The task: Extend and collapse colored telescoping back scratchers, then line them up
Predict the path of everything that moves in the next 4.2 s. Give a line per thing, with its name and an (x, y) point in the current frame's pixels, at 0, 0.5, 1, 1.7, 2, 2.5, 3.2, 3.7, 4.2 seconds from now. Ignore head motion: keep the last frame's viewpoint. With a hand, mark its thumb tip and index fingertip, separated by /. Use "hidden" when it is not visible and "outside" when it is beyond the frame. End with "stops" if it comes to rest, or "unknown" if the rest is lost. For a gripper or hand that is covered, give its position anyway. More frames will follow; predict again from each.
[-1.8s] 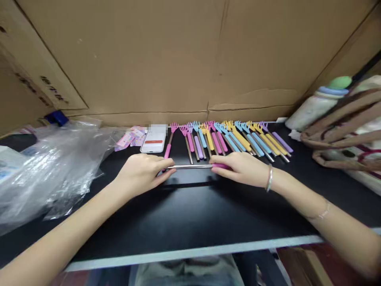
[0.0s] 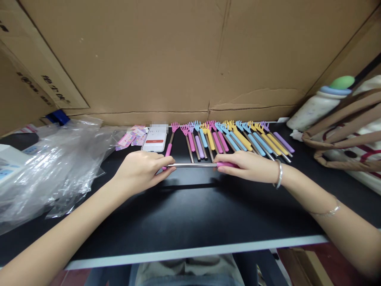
pink telescoping back scratcher: (195, 165) (194, 161) (193, 161) (192, 160) (193, 160) (192, 162) (190, 160) (192, 165) (193, 164)
left hand: (172, 166)/(168, 165) (170, 164)/(167, 161) (169, 163)/(166, 163) (169, 163)/(163, 164) (168, 163)/(162, 165) (168, 164)/(162, 165) (163, 162)/(160, 162) (167, 165)/(162, 164) (167, 165)/(163, 164)
right hand: (218, 169)/(222, 172) (216, 163)/(217, 162) (216, 162)/(217, 160) (215, 162)/(216, 160) (216, 162)/(216, 160) (215, 163)/(215, 162) stops

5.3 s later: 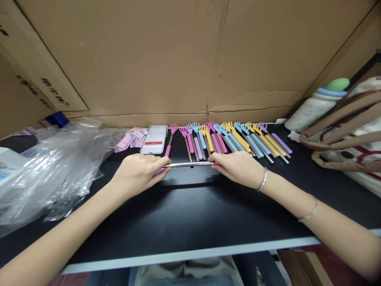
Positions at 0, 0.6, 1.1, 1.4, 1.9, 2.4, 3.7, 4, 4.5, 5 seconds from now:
pink telescoping back scratcher: (192, 164) (192, 163) (193, 166) (193, 173) (193, 171) (191, 164) (191, 155) (191, 155) (186, 155) (190, 150)
left hand: (167, 167)/(166, 164) (168, 166)/(165, 163) (171, 168)/(167, 166) (177, 177)/(172, 175) (179, 173)/(176, 168) (168, 165)/(164, 167) (154, 159)/(149, 160) (111, 162)/(107, 160) (90, 162)/(87, 158) (92, 156)/(88, 152)
right hand: (212, 164)/(213, 162) (213, 165)/(215, 162) (212, 166)/(213, 162) (208, 172)/(206, 169) (204, 175)/(208, 169) (208, 166)/(212, 162) (222, 155)/(225, 154) (269, 155)/(268, 151) (277, 158)/(279, 152) (289, 151)/(288, 147)

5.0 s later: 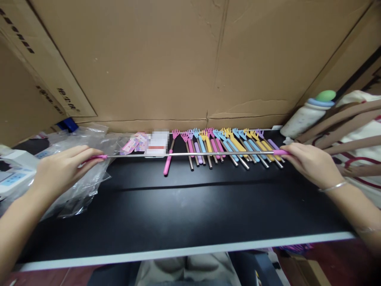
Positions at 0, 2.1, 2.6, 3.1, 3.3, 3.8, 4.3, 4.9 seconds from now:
pink telescoping back scratcher: (190, 154) (180, 164) (185, 164) (193, 179) (193, 181) (200, 177) (196, 167) (195, 162)
left hand: (100, 159)/(97, 156) (81, 164)/(79, 164) (122, 168)/(121, 165) (178, 180)/(170, 179) (180, 182)/(172, 183) (165, 178)/(159, 178) (98, 172)/(93, 171) (87, 165)/(87, 162)
right hand: (281, 156)/(281, 153) (282, 167)/(280, 163) (251, 168)/(248, 166) (210, 181)/(211, 178) (200, 185)/(203, 181) (236, 181)/(242, 181) (290, 165)/(292, 163) (291, 161)/(290, 157)

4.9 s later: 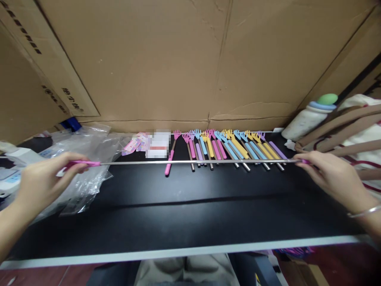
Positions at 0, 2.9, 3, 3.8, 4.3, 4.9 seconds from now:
pink telescoping back scratcher: (196, 162) (192, 156) (192, 155) (199, 191) (193, 165) (200, 165)
right hand: (292, 163)/(291, 159) (310, 158)/(307, 154) (306, 157)/(303, 154) (206, 191)/(208, 193) (280, 166)/(283, 168) (272, 170)/(274, 169)

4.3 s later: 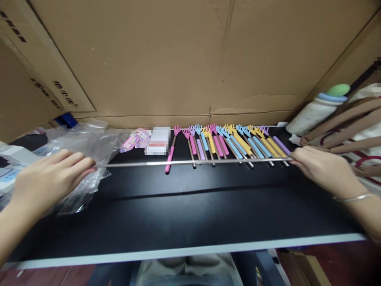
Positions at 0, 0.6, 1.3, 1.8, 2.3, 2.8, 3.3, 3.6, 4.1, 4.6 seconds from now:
pink telescoping back scratcher: (194, 162) (201, 162) (200, 181) (197, 166) (198, 150) (204, 172) (199, 177) (199, 162) (201, 158) (203, 157)
left hand: (102, 168)/(96, 175) (122, 162)/(119, 164) (187, 179)/(179, 183) (96, 165)/(88, 168) (93, 152)/(87, 154) (188, 173)/(179, 177) (184, 177)/(177, 179) (140, 165)/(135, 163) (92, 164)/(89, 162) (117, 157)/(112, 157)
right hand: (286, 162)/(288, 165) (278, 167)/(279, 165) (206, 183)/(205, 181) (293, 162)/(295, 159) (304, 156)/(305, 155) (217, 176)/(222, 175) (213, 178)/(210, 174) (254, 160)/(250, 156) (307, 156)/(303, 152) (287, 153)/(282, 150)

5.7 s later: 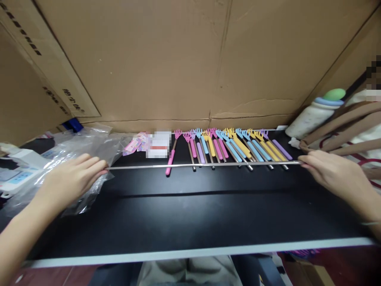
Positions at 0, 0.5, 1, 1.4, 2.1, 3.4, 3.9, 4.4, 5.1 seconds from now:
pink telescoping back scratcher: (202, 165) (200, 159) (202, 186) (200, 188) (202, 168) (202, 178) (194, 168) (190, 161) (197, 179)
left hand: (106, 165)/(100, 169) (100, 165)/(98, 166) (179, 187)/(171, 191) (187, 188)/(180, 192) (99, 172)/(100, 175) (167, 177)/(159, 180) (88, 176)/(83, 175) (88, 165)/(82, 167) (184, 178)/(176, 184)
right hand: (295, 162)/(296, 160) (297, 160)/(296, 157) (221, 185)/(227, 186) (206, 190)/(211, 190) (307, 169)/(304, 166) (226, 177)/(232, 180) (300, 168)/(302, 166) unknown

